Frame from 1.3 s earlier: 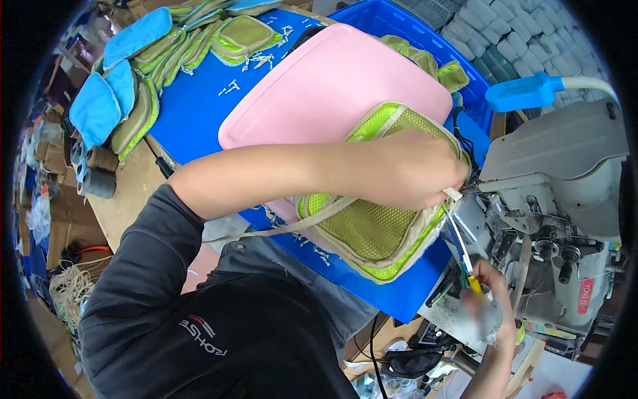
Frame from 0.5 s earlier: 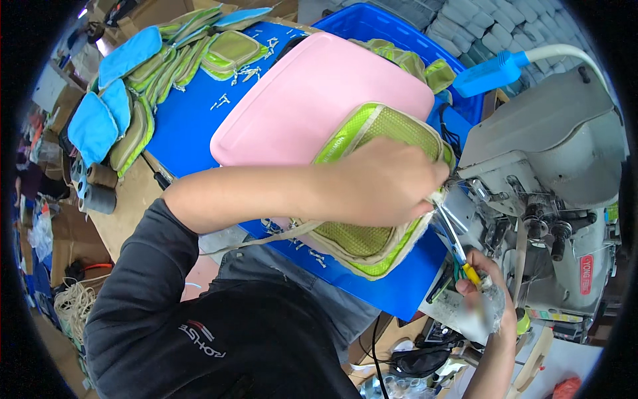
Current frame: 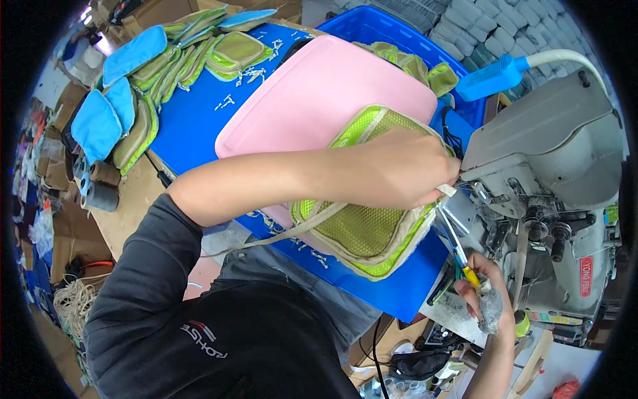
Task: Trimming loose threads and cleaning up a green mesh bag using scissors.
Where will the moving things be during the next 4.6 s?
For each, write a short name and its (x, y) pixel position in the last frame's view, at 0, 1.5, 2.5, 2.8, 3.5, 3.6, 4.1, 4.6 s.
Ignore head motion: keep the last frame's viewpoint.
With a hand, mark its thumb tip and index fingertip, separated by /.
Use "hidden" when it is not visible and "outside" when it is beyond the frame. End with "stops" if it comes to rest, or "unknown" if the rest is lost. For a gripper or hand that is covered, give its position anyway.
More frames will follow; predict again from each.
green mesh pouch: (377, 204) (371, 190) (371, 193) (371, 196) (371, 193) (371, 194) (368, 192) (366, 198)
yellow and green handled scissors: (463, 259) (405, 276) stops
long beige piping strip: (304, 225) (319, 230) (303, 228) (312, 238) (319, 236) (319, 236) (315, 234) (326, 226)
left hand: (430, 194)/(436, 180) (425, 197)/(414, 189) (425, 211)/(429, 202) (433, 204)/(429, 193) (426, 208)/(430, 189) (426, 209)/(426, 195) (422, 201)/(409, 196) (427, 195)/(411, 193)
right hand: (452, 288)/(469, 280) (424, 206)/(442, 201) (424, 225)/(428, 218) (426, 222)/(430, 215) (431, 213)/(422, 213) (432, 213)/(422, 215) (431, 212)/(421, 212) (424, 211)/(420, 211)

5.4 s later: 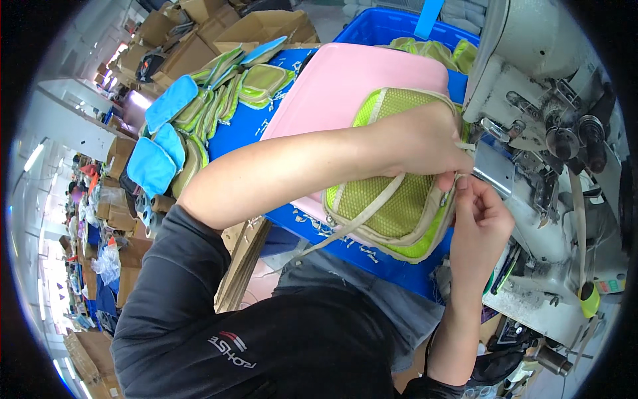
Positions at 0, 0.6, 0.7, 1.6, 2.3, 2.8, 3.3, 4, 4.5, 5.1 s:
green mesh pouch: (394, 182) (395, 180) (395, 180) (394, 175) (397, 172) (399, 171) (404, 170) (407, 152) (405, 141) (413, 129)
long beige piping strip: (367, 212) (366, 209) (368, 209) (346, 222) (343, 224) (335, 225) (321, 227) (327, 222) (322, 227) (320, 218)
left hand: (463, 171)/(445, 179) (470, 170)/(450, 173) (466, 170)/(447, 175) (454, 176)/(437, 169) (433, 184)/(449, 172) (423, 191)/(457, 182) (424, 200)/(449, 182) (443, 188)/(460, 168) (439, 196)/(459, 181) (431, 189)/(448, 157)
right hand: (462, 180)/(456, 184) (463, 181)/(457, 182) (464, 180)/(459, 182) (462, 184)/(456, 189) (461, 186)/(457, 188) (461, 188)/(455, 187) (445, 202)/(455, 186) (466, 193)/(465, 174) (463, 191)/(455, 191) (469, 183)/(452, 203)

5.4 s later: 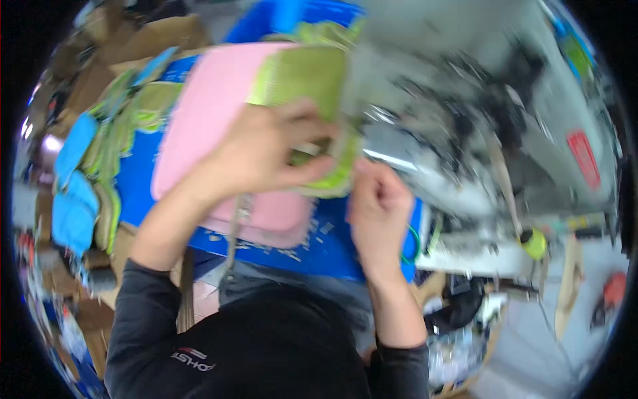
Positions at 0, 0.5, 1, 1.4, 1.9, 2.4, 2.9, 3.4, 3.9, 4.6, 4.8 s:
green mesh pouch: (304, 110) (313, 119) (312, 102) (312, 114) (255, 132) (256, 163) (250, 217) (241, 261) (241, 273) (224, 241) (225, 237)
yellow and green handled scissors: (401, 246) (401, 246) (380, 222) (380, 221) (356, 219) (375, 220) (370, 237) (362, 260) stops
long beige piping strip: (234, 234) (242, 235) (234, 234) (228, 246) hidden hidden hidden (140, 278) (150, 285) (133, 266) (135, 266)
left hand: (317, 162)/(331, 131) (319, 142)/(320, 118) (330, 152)/(325, 123) (324, 183)/(323, 148) (252, 188)/(263, 158) (266, 235)/(266, 198) (237, 249)/(199, 191) (214, 213)/(211, 192) (210, 206)/(202, 201) (162, 163)/(160, 181) (163, 156)/(162, 179)
right hand: (356, 171)/(349, 182) (363, 243)/(371, 244) (389, 246)/(404, 222) (393, 242)/(403, 220) (348, 252)/(373, 226) (384, 239)/(399, 226) (320, 218)/(322, 205) (324, 240)/(320, 220) (329, 249)/(321, 241) (359, 214)/(354, 221) (360, 215)/(356, 219)

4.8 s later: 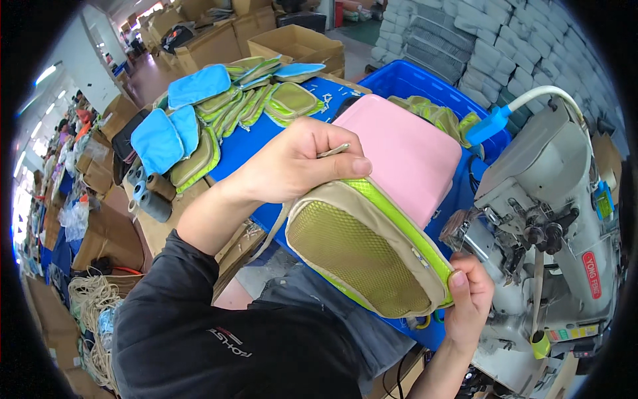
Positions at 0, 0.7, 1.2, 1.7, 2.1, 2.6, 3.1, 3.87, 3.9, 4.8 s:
green mesh pouch: (367, 246) (352, 245) (341, 235) (332, 246) (370, 225) (367, 221) (362, 219) (379, 188) (378, 188) (371, 181)
long beige piping strip: (275, 225) (250, 234) (251, 228) (247, 236) (258, 215) (256, 248) (295, 197) (288, 246) (288, 245) (291, 237)
left hand: (367, 169)/(348, 181) (352, 166)/(352, 174) (347, 210)/(333, 195) (356, 202)/(359, 192) (328, 171)/(336, 156) (330, 227)/(340, 206) (326, 214)/(326, 204) (326, 175)/(343, 190) (324, 173)/(343, 189) (334, 187)/(334, 210)
right hand: (454, 271)/(445, 275) (468, 252)/(448, 253) (406, 245)/(418, 237) (408, 255)/(418, 250) (431, 244)/(436, 241) (444, 225)/(433, 208) (434, 226)/(430, 205) (448, 222)/(427, 218) (450, 228)/(427, 223) (442, 216)/(420, 208)

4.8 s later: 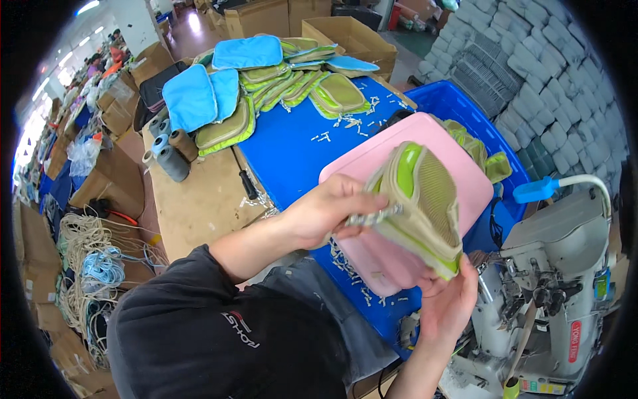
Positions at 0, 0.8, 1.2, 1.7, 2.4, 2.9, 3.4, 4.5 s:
green mesh pouch: (421, 204) (454, 123) (454, 123) hidden hidden hidden hidden hidden
long beige piping strip: (327, 237) (360, 237) (375, 237) (399, 221) (382, 255) (397, 239) (409, 225) (319, 316)
left hand: (383, 199)/(377, 222) (375, 232)/(382, 263) (341, 124)/(370, 155) (398, 260)/(398, 270) (390, 175)/(397, 188) (427, 255)/(422, 265) (402, 147)/(408, 158) (372, 177)/(374, 170)
right hand: (468, 252)/(449, 238) (381, 255)/(380, 225) (388, 293)/(397, 285) (394, 285)/(384, 283) (378, 323)/(363, 332) (405, 273)/(398, 265) (409, 299)/(401, 297) (415, 263)/(409, 261)

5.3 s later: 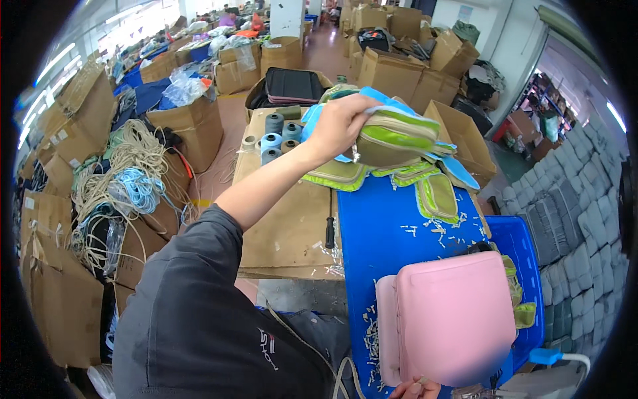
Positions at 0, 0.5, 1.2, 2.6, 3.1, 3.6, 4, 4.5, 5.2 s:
long beige piping strip: (342, 367) (356, 368) outside outside outside outside outside outside outside
green mesh pouch with blue back: (389, 135) (456, 332) (402, 359) (431, 380) (423, 376) (423, 376) (420, 379) (427, 374) (430, 364)
left hand: (369, 112)/(377, 102) (428, 281)/(437, 278) (447, 363)/(456, 360) (459, 377)/(461, 374) (456, 381)/(457, 379) (450, 384)/(454, 382) (452, 386)/(454, 382) (456, 385)/(458, 381) (469, 377)/(469, 366)
right hand: (417, 384)/(416, 381) (428, 375)/(424, 370) (438, 386)/(433, 381) outside outside outside outside outside outside

